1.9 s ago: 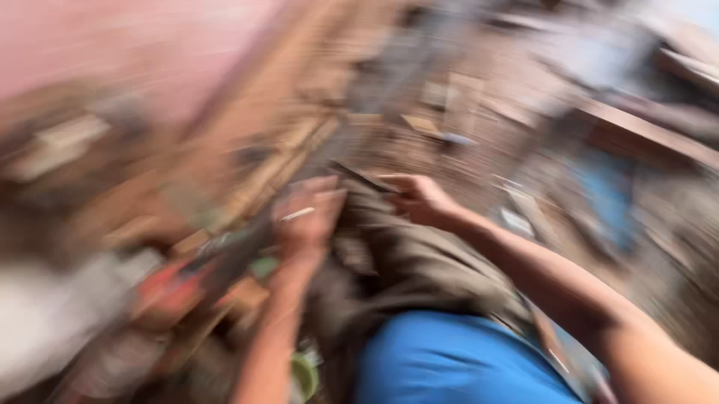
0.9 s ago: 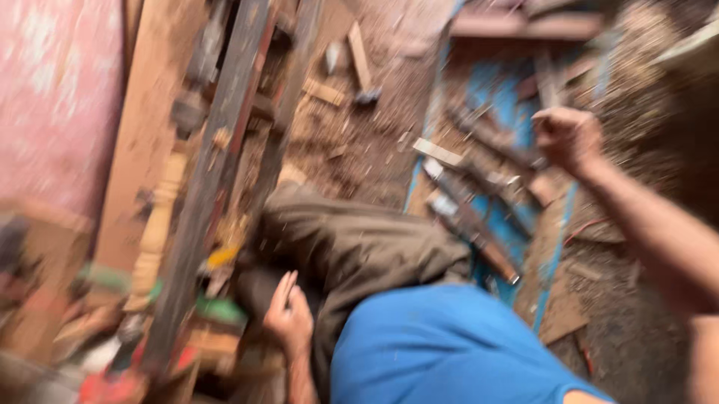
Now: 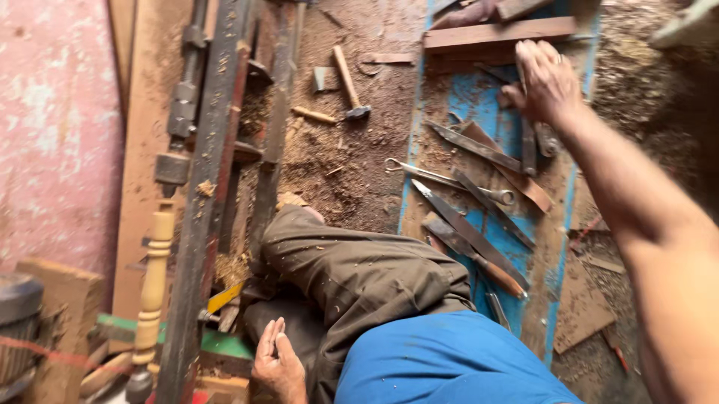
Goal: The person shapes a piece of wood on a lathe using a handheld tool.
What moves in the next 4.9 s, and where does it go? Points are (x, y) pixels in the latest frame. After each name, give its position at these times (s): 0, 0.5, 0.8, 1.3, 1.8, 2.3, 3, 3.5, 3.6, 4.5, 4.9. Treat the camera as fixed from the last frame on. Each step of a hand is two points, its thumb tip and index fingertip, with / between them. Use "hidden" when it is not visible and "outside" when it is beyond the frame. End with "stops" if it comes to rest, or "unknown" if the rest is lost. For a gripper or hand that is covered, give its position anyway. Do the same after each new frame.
wide flat chisel with blue neck: (458, 244) (458, 244) (458, 244) (458, 244) (458, 244) (458, 244) (458, 244) (458, 244) (478, 348) (349, 382) outside
reddish-brown wooden slat: (500, 34) (453, 139) (462, 190) (521, 191) (521, 191) (521, 191) (521, 191) (521, 191) (521, 191) hidden hidden
left hand: (279, 334)/(273, 321) (260, 303)/(252, 292) (252, 297)/(243, 286) (248, 270)/(239, 258) (283, 246)/(277, 230) (398, 257)/(406, 238) (393, 357)/(393, 339) outside/(267, 388) outside/(268, 392) outside outside
right hand: (506, 93)/(521, 48) (448, 147)/(451, 122) (448, 202)/(465, 187) (647, 146)/(637, 141) (549, 240)/(568, 221) (617, 289)/(634, 264) (630, 337)/(655, 309) (532, 399)/(528, 346) (515, 362)/(504, 326) outside/(328, 390) outside

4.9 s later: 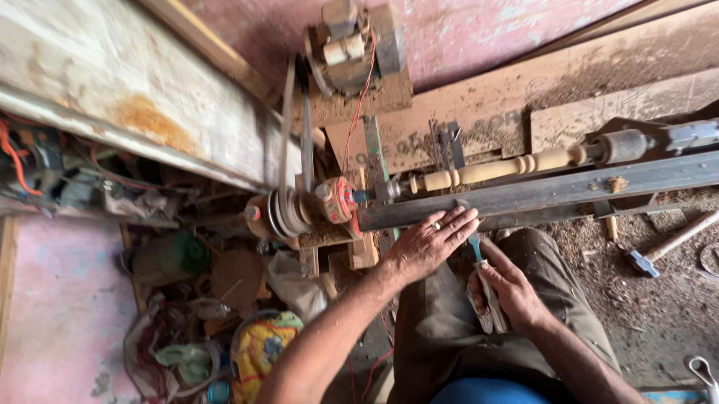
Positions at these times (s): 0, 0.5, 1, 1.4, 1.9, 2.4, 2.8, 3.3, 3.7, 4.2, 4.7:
wide flat chisel with blue neck: (482, 267) (459, 257) (472, 256) (494, 249) (510, 238) (499, 240) (491, 249) (450, 261) (478, 250) (523, 242) (501, 247)
left hand: (453, 237)/(477, 218) (452, 224)/(472, 207) (448, 218)/(474, 204) (443, 216)/(475, 198) (446, 224)/(481, 206) (445, 228)/(475, 208) (447, 221)/(473, 209) (448, 222)/(459, 211) (455, 222)/(478, 208) (473, 217)/(502, 205) (479, 213)/(492, 197)
right hand: (483, 269)/(480, 237) (455, 259)/(468, 233) (470, 261)/(475, 234) (495, 254)/(491, 226) (516, 248)/(509, 226) (493, 249)/(492, 223) (488, 258)/(485, 231) (435, 263)/(455, 234) (483, 251)/(473, 226) (522, 251)/(513, 222) (493, 258)/(494, 226)

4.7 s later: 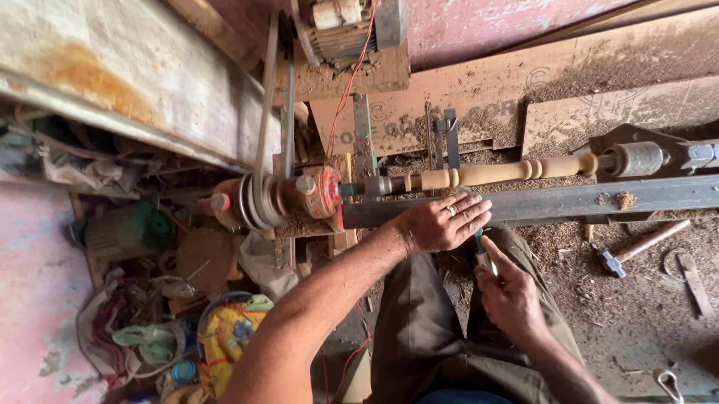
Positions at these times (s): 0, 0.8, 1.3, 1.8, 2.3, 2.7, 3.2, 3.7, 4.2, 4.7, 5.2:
wide flat chisel with blue neck: (485, 258) (500, 239) (495, 237) (485, 237) (485, 238) (484, 238) (491, 237) (495, 237) (513, 244) (527, 243) (520, 242)
left hand: (470, 226)/(487, 211) (443, 218)/(474, 203) (442, 213)/(468, 200) (446, 217)/(462, 201) (449, 217)/(458, 200) (444, 217)/(460, 200) (441, 216)/(469, 200) (440, 215)/(472, 199) (451, 220)/(497, 208) (472, 222)/(503, 206) (479, 221)/(495, 206)
right hand: (480, 274)/(484, 240) (499, 253)/(488, 217) (500, 250)/(486, 218) (485, 250)/(480, 219) (483, 250)/(479, 220) (483, 249)/(480, 220) (492, 251)/(482, 218) (494, 248)/(484, 217) (511, 257)/(504, 224) (528, 256)/(516, 224) (518, 255)/(510, 220)

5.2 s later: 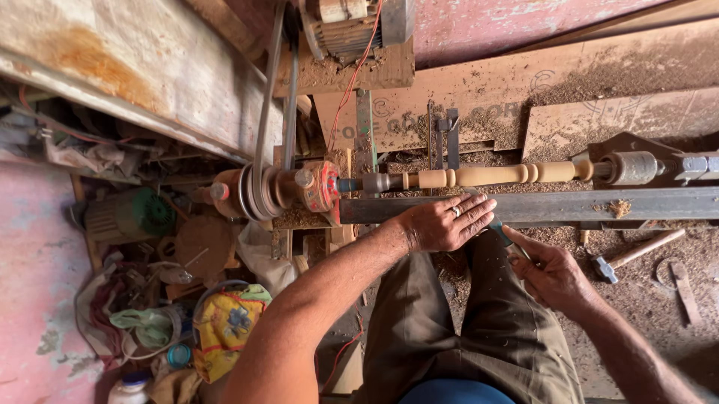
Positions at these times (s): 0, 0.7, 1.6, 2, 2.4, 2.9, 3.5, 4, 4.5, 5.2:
wide flat chisel with blue neck: (513, 248) (483, 261) (508, 272) (505, 262) (522, 266) (526, 258) (536, 248) (505, 267) (486, 258) (527, 260)
left hand: (473, 225)/(490, 211) (476, 227)/(485, 210) (474, 249)/(521, 225) (488, 237)/(527, 216) (482, 241)/(526, 217) (478, 238)/(524, 215) (479, 233)/(525, 207) (482, 236)/(528, 218) (500, 229)/(523, 211) (472, 221)/(524, 212)
right hand: (511, 261)/(505, 226) (481, 271)/(486, 240) (500, 291)/(523, 254) (494, 274)/(511, 247) (513, 272)/(531, 240) (522, 272)/(516, 243) (533, 263)/(528, 234) (501, 280)/(510, 248) (468, 266)/(500, 240) (522, 279)/(530, 245)

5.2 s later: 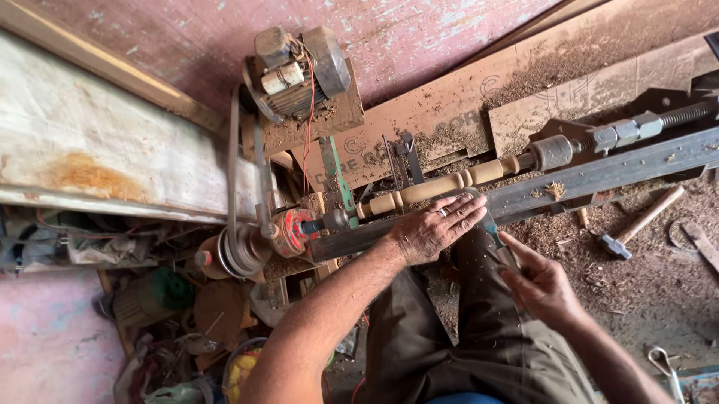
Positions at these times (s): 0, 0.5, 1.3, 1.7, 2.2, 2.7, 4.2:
wide flat chisel with blue neck: (503, 251) (529, 242) (516, 245) (515, 247) (478, 254) (460, 260) (480, 256)
left hand: (441, 227)/(482, 208) (440, 234)/(485, 212) (437, 235)/(487, 212) (442, 235)/(486, 212) (446, 233)/(473, 207) (447, 232)/(472, 209) (481, 213)/(491, 202)
right hand: (503, 271)/(503, 236) (530, 256)/(518, 224) (513, 259)/(511, 231) (513, 259)/(509, 232) (469, 276)/(484, 237) (451, 274)/(468, 240) (476, 269)/(484, 237)

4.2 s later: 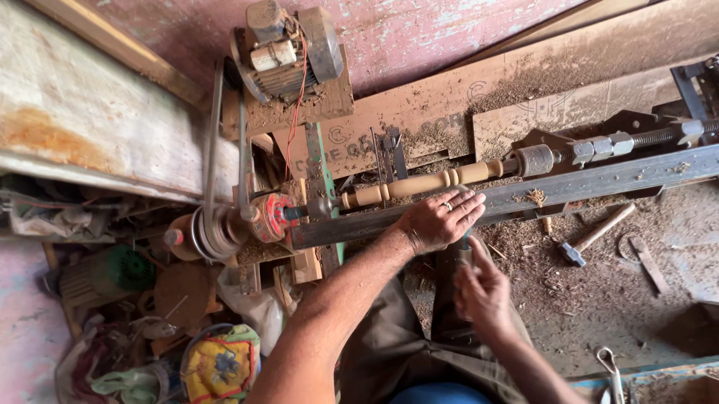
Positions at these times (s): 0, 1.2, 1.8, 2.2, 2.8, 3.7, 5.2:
wide flat chisel with blue neck: (465, 256) (439, 247) (443, 245) (446, 245) (452, 246) (434, 247) (443, 246)
left hand: (469, 214)/(479, 205) (443, 227)/(465, 207) (442, 228)/(471, 204) (442, 224)/(476, 203) (442, 226)/(476, 201) (435, 225)/(459, 203) (438, 226)/(471, 198)
right hand: (461, 267)/(470, 237) (434, 254)/(452, 232) (440, 250)/(458, 229) (443, 252)/(459, 230) (449, 252)/(463, 229) (430, 254)/(447, 232) (439, 252)/(456, 229)

